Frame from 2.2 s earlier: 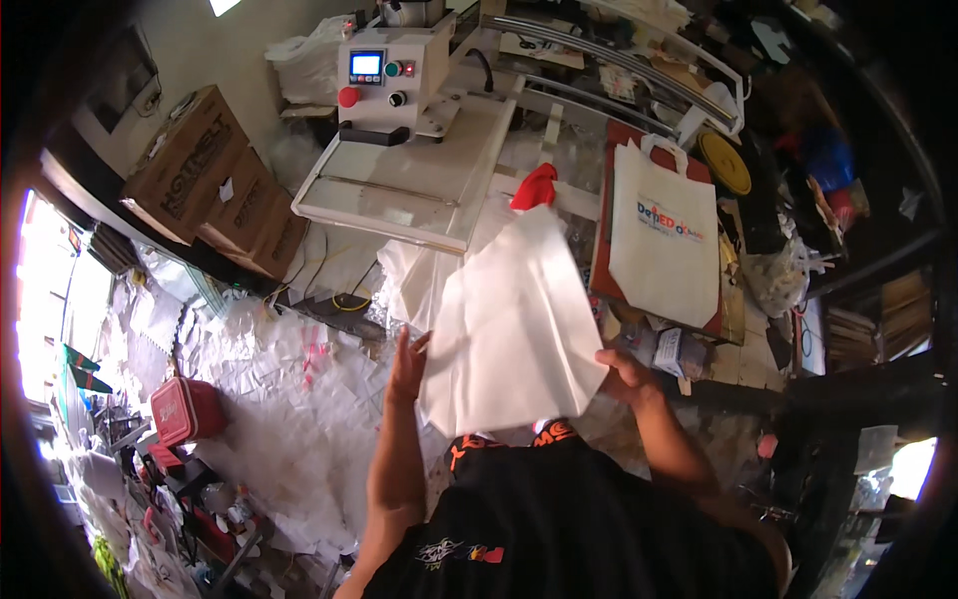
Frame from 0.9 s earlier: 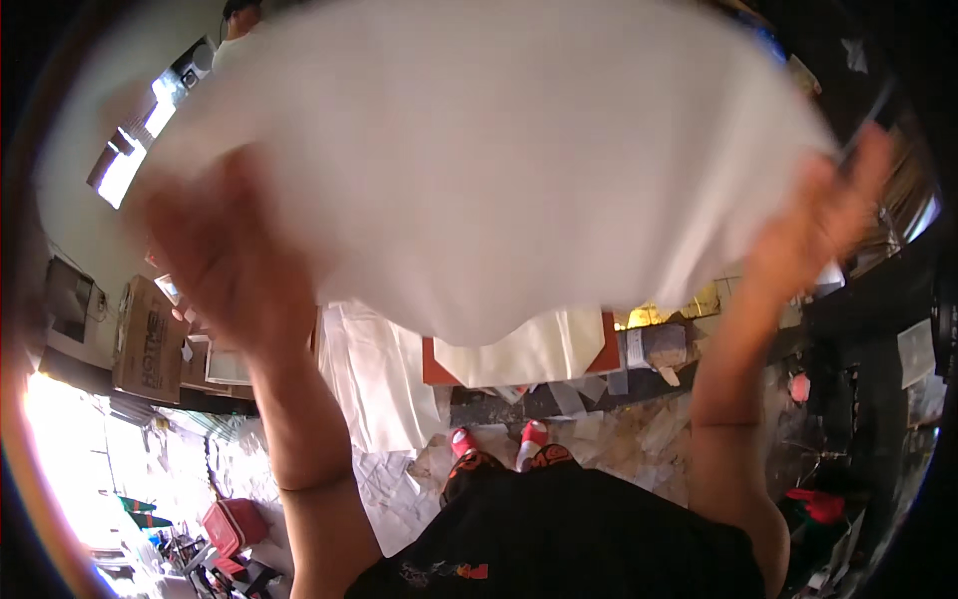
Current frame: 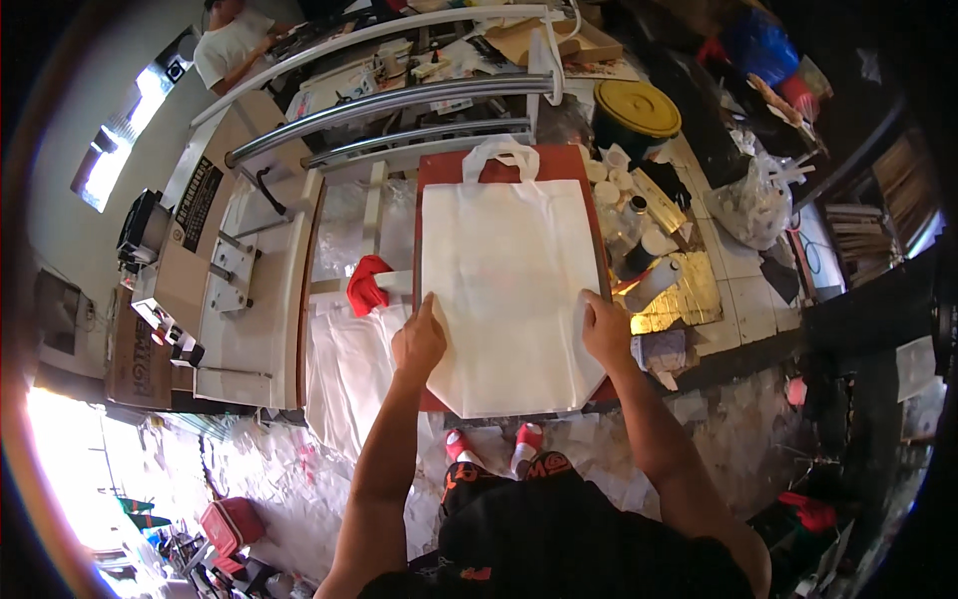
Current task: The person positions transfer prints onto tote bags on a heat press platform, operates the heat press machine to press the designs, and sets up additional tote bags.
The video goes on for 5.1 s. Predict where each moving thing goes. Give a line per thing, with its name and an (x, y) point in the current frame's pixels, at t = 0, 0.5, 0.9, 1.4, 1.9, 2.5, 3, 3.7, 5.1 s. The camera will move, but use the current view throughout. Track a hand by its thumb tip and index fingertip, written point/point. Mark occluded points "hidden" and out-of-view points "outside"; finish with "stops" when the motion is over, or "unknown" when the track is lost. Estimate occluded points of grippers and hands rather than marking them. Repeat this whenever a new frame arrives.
DepED logo transfer sheet: hidden hidden hidden hidden hidden hidden (515, 458) (508, 271) (503, 275)
left hand: (432, 318)/(430, 295) (366, 405)/(353, 388) (406, 516)/(411, 513) (376, 564)/(379, 563) (394, 560)/(394, 559) (424, 524)/(424, 522) (477, 461)/(472, 452) (448, 262)/(442, 254) (451, 307)/(445, 291)
right hand: (589, 309)/(588, 293) (673, 365)/(677, 364) (534, 411)/(542, 396) (519, 377)/(538, 372) (531, 375)/(546, 366) (530, 401)/(538, 392) (553, 398)/(553, 396) (565, 290)/(570, 268) (558, 300)/(561, 275)

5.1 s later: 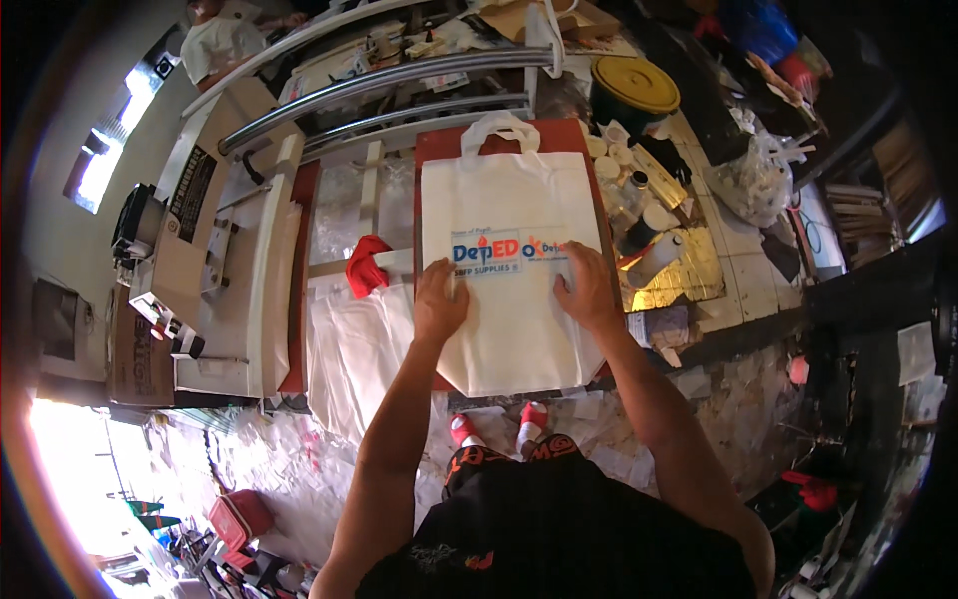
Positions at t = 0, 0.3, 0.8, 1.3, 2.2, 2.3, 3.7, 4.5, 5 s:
sliding heat press head: (202, 270) (202, 270) (212, 277) (235, 281) (453, 243) (461, 242) (440, 229) stops
left hand: (457, 285)/(451, 269) (320, 307)/(316, 293) (215, 337)/(207, 333) (246, 344)/(235, 337) (315, 524)/(315, 519) (310, 518)/(311, 513) (269, 470)/(273, 469) (282, 449)/(285, 448) (293, 488)/(296, 489)
right hand: (565, 275)/(568, 250) (643, 270)/(660, 251) (677, 400)/(681, 399) (635, 335)/(641, 325) (460, 318)/(482, 314) (466, 316)/(486, 313) (255, 373)/(258, 371) (455, 419)/(465, 423) (427, 380)/(455, 367)

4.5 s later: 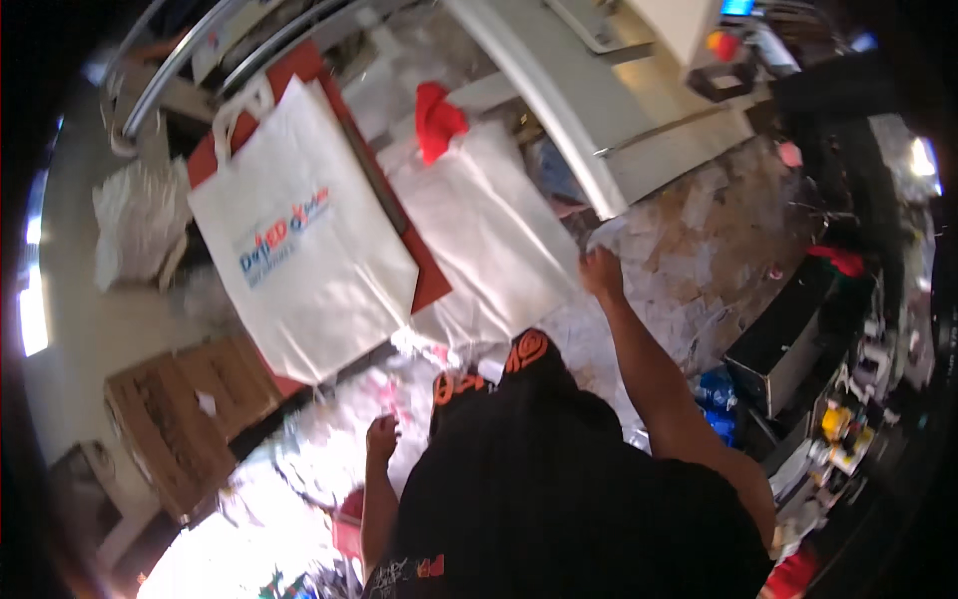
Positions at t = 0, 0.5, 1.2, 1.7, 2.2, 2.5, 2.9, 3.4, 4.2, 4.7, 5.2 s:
white tote bag: (486, 232) (469, 238) (323, 352) hidden (282, 255) (284, 255) (281, 259) (287, 253) stops
DepED logo transfer sheet: hidden hidden hidden hidden hidden hidden hidden hidden hidden (552, 377) (276, 274)
left hand: (386, 426)/(387, 423) (428, 458)/(429, 457) (301, 379)/(300, 348) (94, 479)/(72, 456) (238, 307)/(236, 292) (253, 317)/(244, 302) (246, 329)/(234, 314) (367, 476)/(360, 472) (440, 448)/(433, 447) (501, 370)/(487, 340) (247, 296)/(245, 287)
right hand: (571, 257)/(579, 258) (522, 231)/(544, 203) (651, 244)/(660, 207) unknown

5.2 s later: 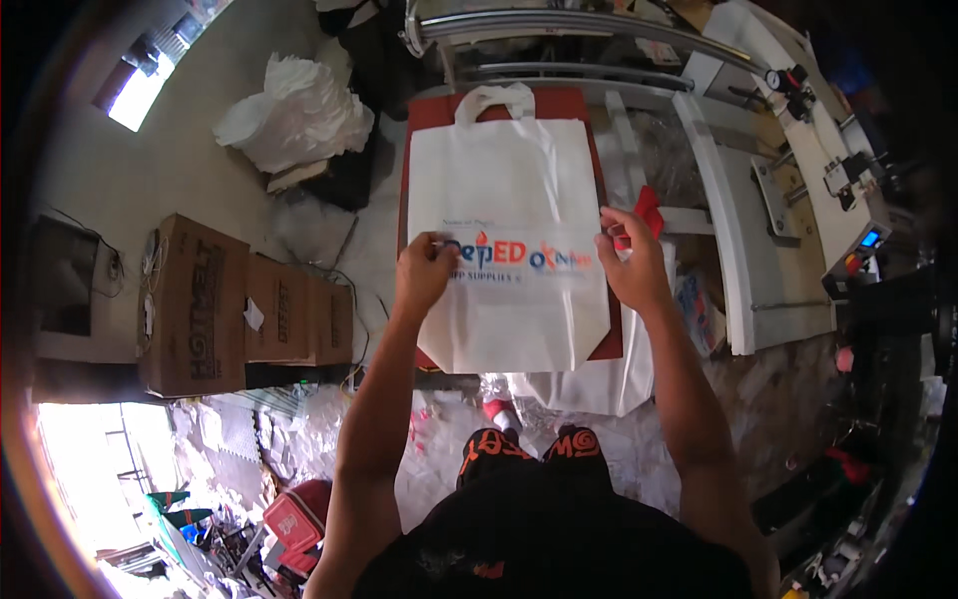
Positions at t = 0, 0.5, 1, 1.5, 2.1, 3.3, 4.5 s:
DepED logo transfer sheet: (516, 255) (498, 225) (504, 225) (501, 226) (501, 226) (497, 233) hidden
sliding heat press head: (793, 202) (793, 202) (793, 202) (793, 202) (793, 202) (773, 196) (487, 220)
left hand: (456, 251)/(452, 243) (448, 223)/(432, 207) (452, 250)/(447, 229) (448, 249)/(445, 230) (445, 247)/(442, 229) (418, 474)/(417, 483) (552, 558)/(556, 558)
right hand: (599, 244)/(605, 216) (553, 255)/(552, 233) (557, 257)/(562, 225) (561, 258)/(568, 226) (560, 255)/(569, 222) (773, 271)/(782, 278) (597, 334)/(597, 311)

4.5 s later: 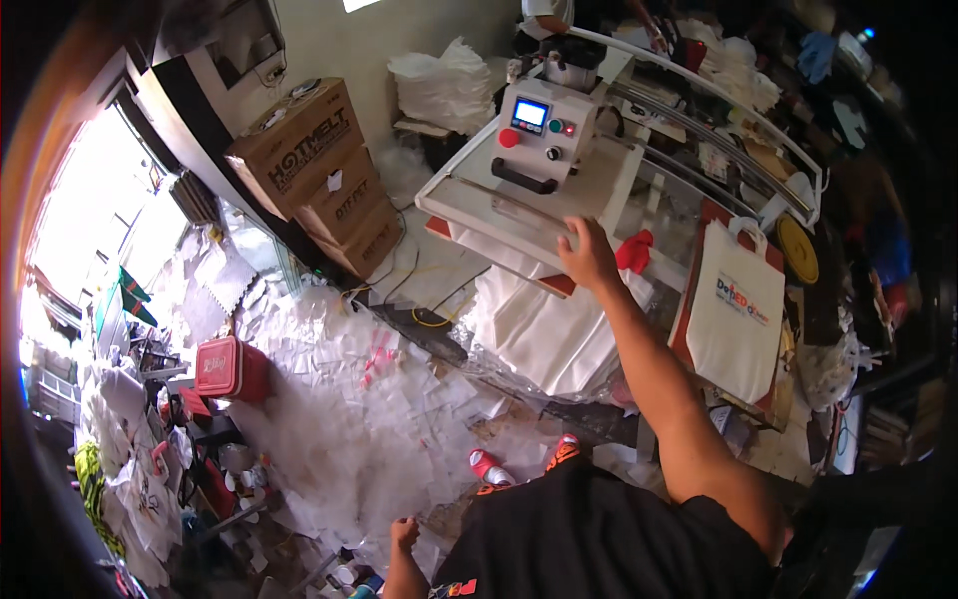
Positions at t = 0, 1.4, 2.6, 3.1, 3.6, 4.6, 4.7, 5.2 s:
white tote bag: (546, 329) (546, 329) (546, 329) (566, 336) (577, 332) (581, 329) (576, 333) (677, 371)
left hand: (414, 515)/(417, 520) (503, 506)/(496, 510) (449, 545)/(447, 549) (450, 510)/(444, 509) (454, 509)/(449, 509) (471, 481)/(467, 481) (476, 461)/(478, 465) (618, 366)/(607, 370)
right hand: (566, 242)/(572, 220) (763, 312)/(764, 308) (601, 348)/(611, 360) (605, 357)/(607, 362) (609, 347)/(610, 352) (616, 320)/(617, 326) (624, 317)/(620, 319) (722, 386)/(725, 394)

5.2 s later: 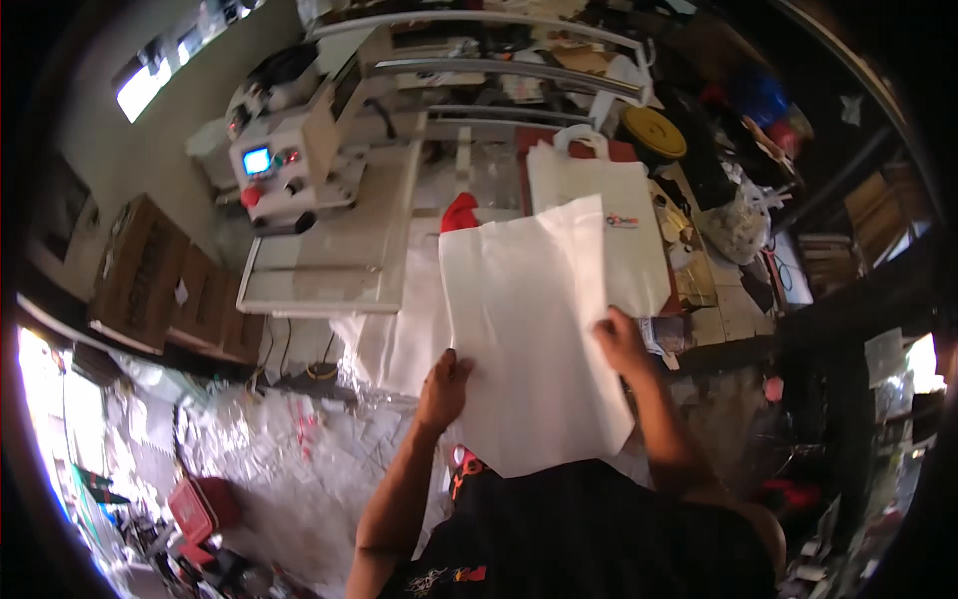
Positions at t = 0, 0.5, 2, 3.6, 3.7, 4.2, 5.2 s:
white tote bag: (531, 337) (597, 274) (642, 199) (612, 247) (605, 249) (644, 208) (600, 230)
left hand: (468, 362)/(462, 368) (543, 304)/(529, 321) (579, 255)/(573, 258) (595, 144)/(590, 142) (590, 147)/(588, 148) (549, 187)/(542, 188) (534, 237)/(529, 227)
right hand: (595, 324)/(604, 330) (659, 284)/(657, 300) (673, 239)/(669, 234) (635, 257)/(610, 268) (625, 241)/(600, 255) (698, 189)/(696, 193) (643, 234)/(646, 228)

